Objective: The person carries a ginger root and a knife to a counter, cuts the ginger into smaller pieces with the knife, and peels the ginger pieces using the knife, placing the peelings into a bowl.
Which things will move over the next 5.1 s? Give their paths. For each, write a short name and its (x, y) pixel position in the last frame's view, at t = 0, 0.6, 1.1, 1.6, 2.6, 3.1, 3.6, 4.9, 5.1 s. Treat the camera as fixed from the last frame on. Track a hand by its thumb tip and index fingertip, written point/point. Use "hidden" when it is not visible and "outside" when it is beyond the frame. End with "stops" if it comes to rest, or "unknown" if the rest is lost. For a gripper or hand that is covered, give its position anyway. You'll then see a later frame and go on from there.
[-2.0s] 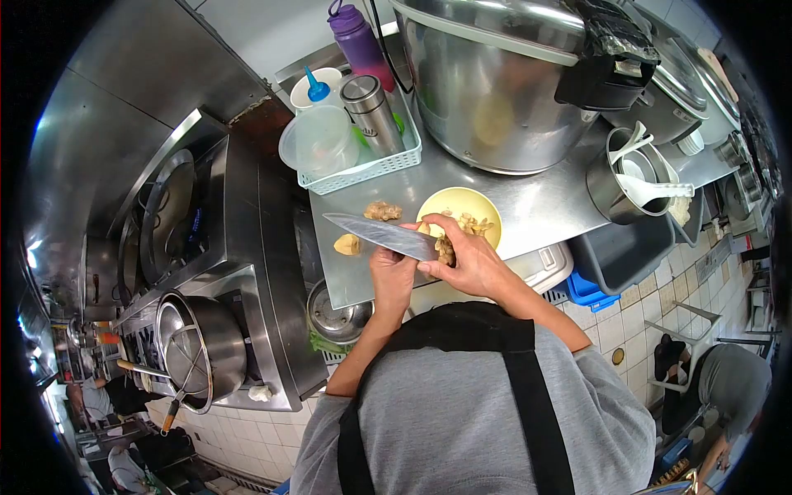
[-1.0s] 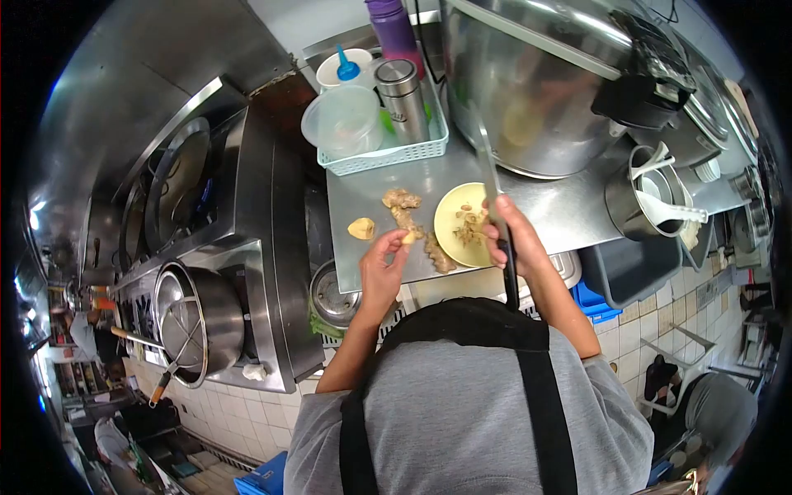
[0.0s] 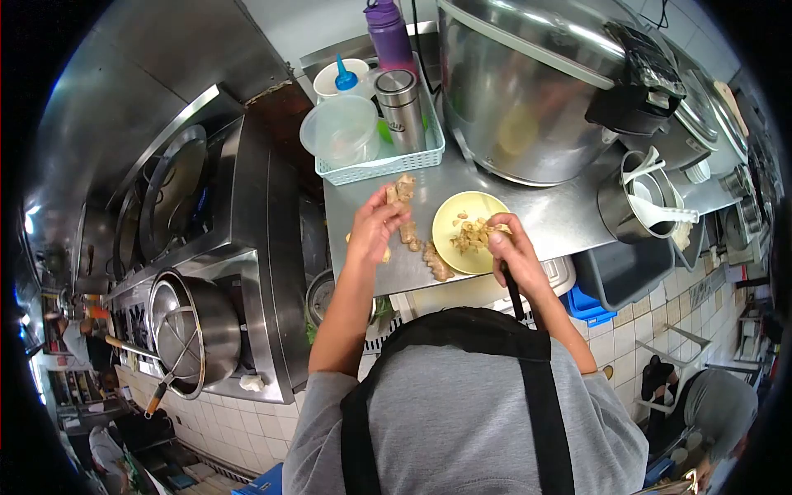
kitchen knife with black handle: (505, 254) (429, 245) (433, 234) (438, 224) (465, 207) (436, 243) (434, 240) (438, 227) (439, 222)
large knobbly ginger piece: (401, 189) (435, 213) (446, 214) (451, 214) (463, 245) (441, 217) (443, 217) (452, 219) (454, 219)
left hand: (397, 203)/(399, 188) (424, 233)/(424, 209) (434, 240)/(437, 221) (440, 239)/(446, 224) (447, 256)/(455, 231) (426, 234)/(430, 213) (430, 237)/(433, 213) (437, 246)/(448, 231) (439, 246)/(451, 231)
right hand: (492, 233)/(491, 225) (445, 277)/(456, 217) (445, 265)/(461, 218) (449, 251)/(465, 208) (470, 217)/(470, 218) (450, 272)/(457, 223) (450, 267)/(458, 225) (448, 257)/(461, 214) (450, 252)/(464, 214)

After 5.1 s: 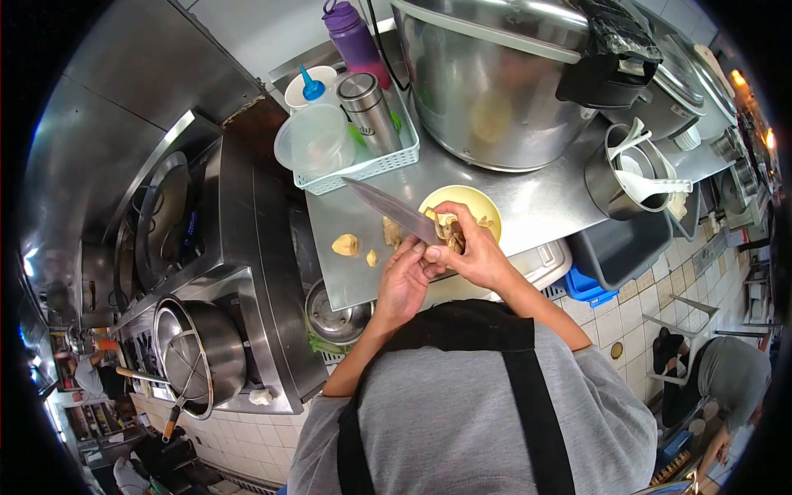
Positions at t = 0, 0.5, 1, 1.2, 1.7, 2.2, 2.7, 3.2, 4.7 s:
kitchen knife with black handle: (415, 223) (416, 226) (450, 207) (422, 234) (409, 249) (432, 222) (410, 247) (411, 233) (419, 221)
large knobbly ginger piece: (431, 218) (426, 258) (411, 234) (408, 221) (411, 219) (422, 236) (424, 224) (429, 221) (434, 255)
left hand: (419, 247)/(429, 230) (416, 254)/(429, 236) (399, 246)/(416, 222) (393, 234)/(408, 221) (399, 238)/(404, 221) (410, 237)/(423, 218) (407, 238)/(415, 220) (410, 246)/(419, 236) (422, 250)/(435, 233)
right hand: (429, 252)/(441, 211) (434, 251)/(444, 220) (452, 211)/(448, 211) (429, 258)/(435, 210) (423, 271)/(430, 217) (438, 245)/(445, 205) (427, 273)/(432, 207) (426, 263)/(436, 207) (430, 248)/(443, 214)

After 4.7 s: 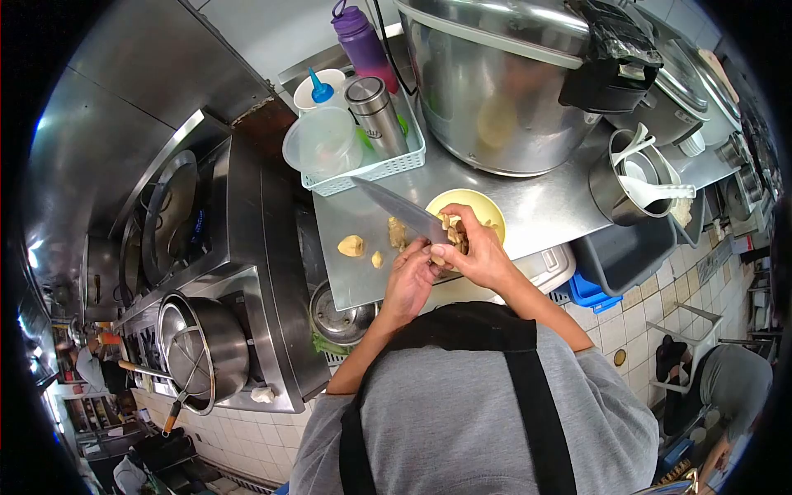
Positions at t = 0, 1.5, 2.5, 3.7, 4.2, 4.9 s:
kitchen knife with black handle: (423, 223) (416, 233) (411, 244) (413, 236) (417, 233) (434, 208)
large knobbly ginger piece: (438, 256) (427, 218) (415, 222) (424, 220) (419, 218) (432, 232)
left hand: (426, 251)/(439, 235) (412, 245)/(423, 238) (409, 231)/(406, 215) (405, 228)/(411, 217) (412, 228)/(409, 209) (424, 234)/(421, 211)
right hand: (434, 249)/(447, 217) (431, 253)/(443, 220) (425, 266)/(434, 214) (425, 259)/(437, 213) (431, 258)/(441, 211) (441, 228)/(446, 218)

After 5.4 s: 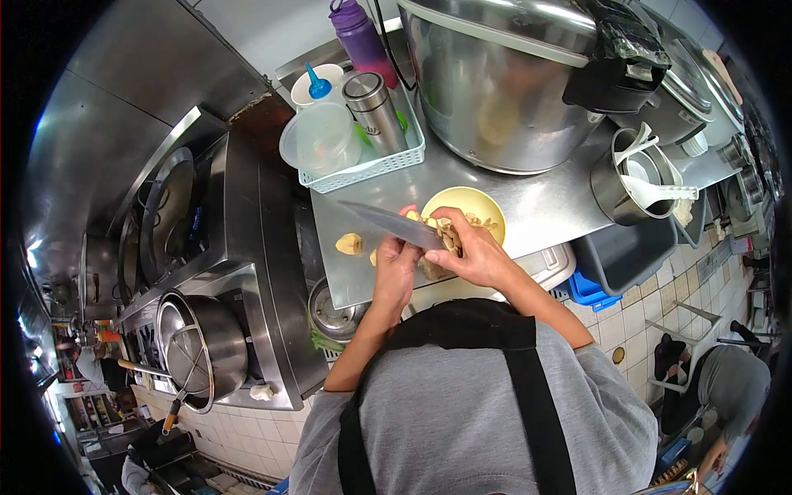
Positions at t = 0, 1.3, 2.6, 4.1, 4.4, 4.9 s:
kitchen knife with black handle: (415, 231) (415, 241) (441, 206) (412, 246) (419, 226) (410, 242)
large knobbly ginger piece: (415, 218) (422, 222) (434, 232) (422, 224) (431, 242) (427, 224)
left hand: (418, 231)/(409, 206) (415, 231)/(421, 210) (422, 233)/(427, 212) (398, 226)/(420, 209) (419, 237)/(426, 213) (417, 232)/(419, 209)
right hand: (429, 260)/(438, 215) (430, 266)/(437, 217) (439, 232)/(451, 212) (427, 267)/(435, 217) (429, 256)/(440, 212) (426, 264)/(437, 220)

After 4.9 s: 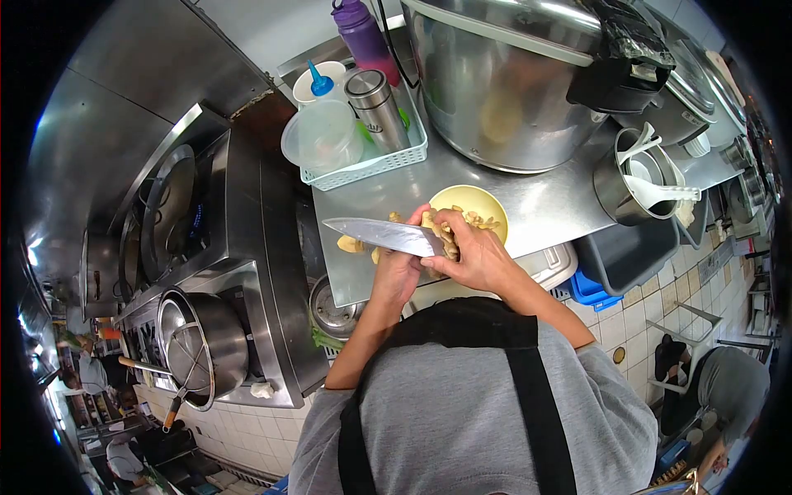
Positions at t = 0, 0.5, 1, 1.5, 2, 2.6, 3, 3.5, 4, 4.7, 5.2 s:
kitchen knife with black handle: (412, 240) (412, 240) (413, 234) (437, 209) (415, 234) (451, 196) (416, 234) (413, 225) (416, 240) (422, 224) (416, 227)
large knobbly ginger piece: (429, 223) (427, 223) (431, 225) (429, 227) (424, 211) (430, 219) (418, 209) (424, 209) (418, 214) (422, 224) (427, 221)
left hand: (419, 230)/(422, 207) (424, 244)/(423, 209) (424, 249)/(428, 217) (421, 236)/(422, 205) (415, 230)/(415, 204) (416, 234)/(420, 204) (408, 223)/(408, 198) (419, 234)/(413, 206) (406, 224)/(406, 201) (406, 230)/(413, 209) (411, 233)/(422, 216)
right hand: (428, 263)/(439, 218) (427, 265)/(436, 212) (431, 257)/(440, 217) (441, 232)/(449, 197) (430, 258)/(436, 214) (462, 203)/(452, 203) (430, 256)/(435, 207) (426, 247)/(441, 211) (432, 264)/(436, 211) (436, 247)/(440, 206) (432, 248)/(439, 210)

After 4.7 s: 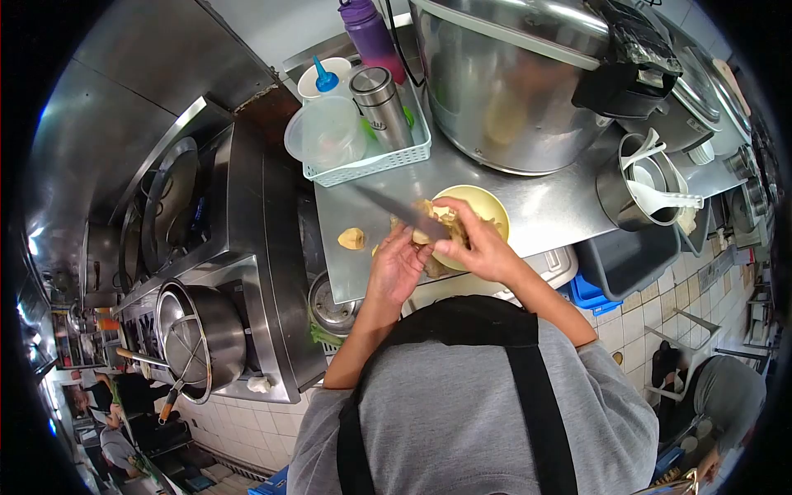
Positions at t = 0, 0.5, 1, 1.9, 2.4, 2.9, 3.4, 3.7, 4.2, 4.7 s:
kitchen knife with black handle: (423, 223) (417, 226) (417, 235) (415, 233) (414, 236) (417, 220) (472, 234) (421, 227) (413, 230) (413, 237)
large knobbly ginger piece: (423, 223) (428, 220) (429, 216) (430, 216) (428, 214) (432, 227) (423, 235) (419, 247) (428, 230) (421, 217)
left hand: (407, 228)/(415, 208) (412, 232)/(423, 215) (410, 228)/(412, 207) (409, 231)/(417, 211) (410, 230)/(415, 207) (419, 239)/(427, 220) (406, 237)/(421, 218) (404, 238)/(419, 225) (409, 238)/(417, 218) (409, 232)/(411, 208)
right hand: (437, 247)/(442, 205) (433, 247)/(441, 210) (431, 258)/(439, 200) (430, 254)/(438, 199) (432, 255)/(437, 193) (428, 244)/(441, 203) (453, 209)/(452, 201) (434, 248)/(437, 210) (429, 252)/(438, 203) (429, 262)/(433, 198)

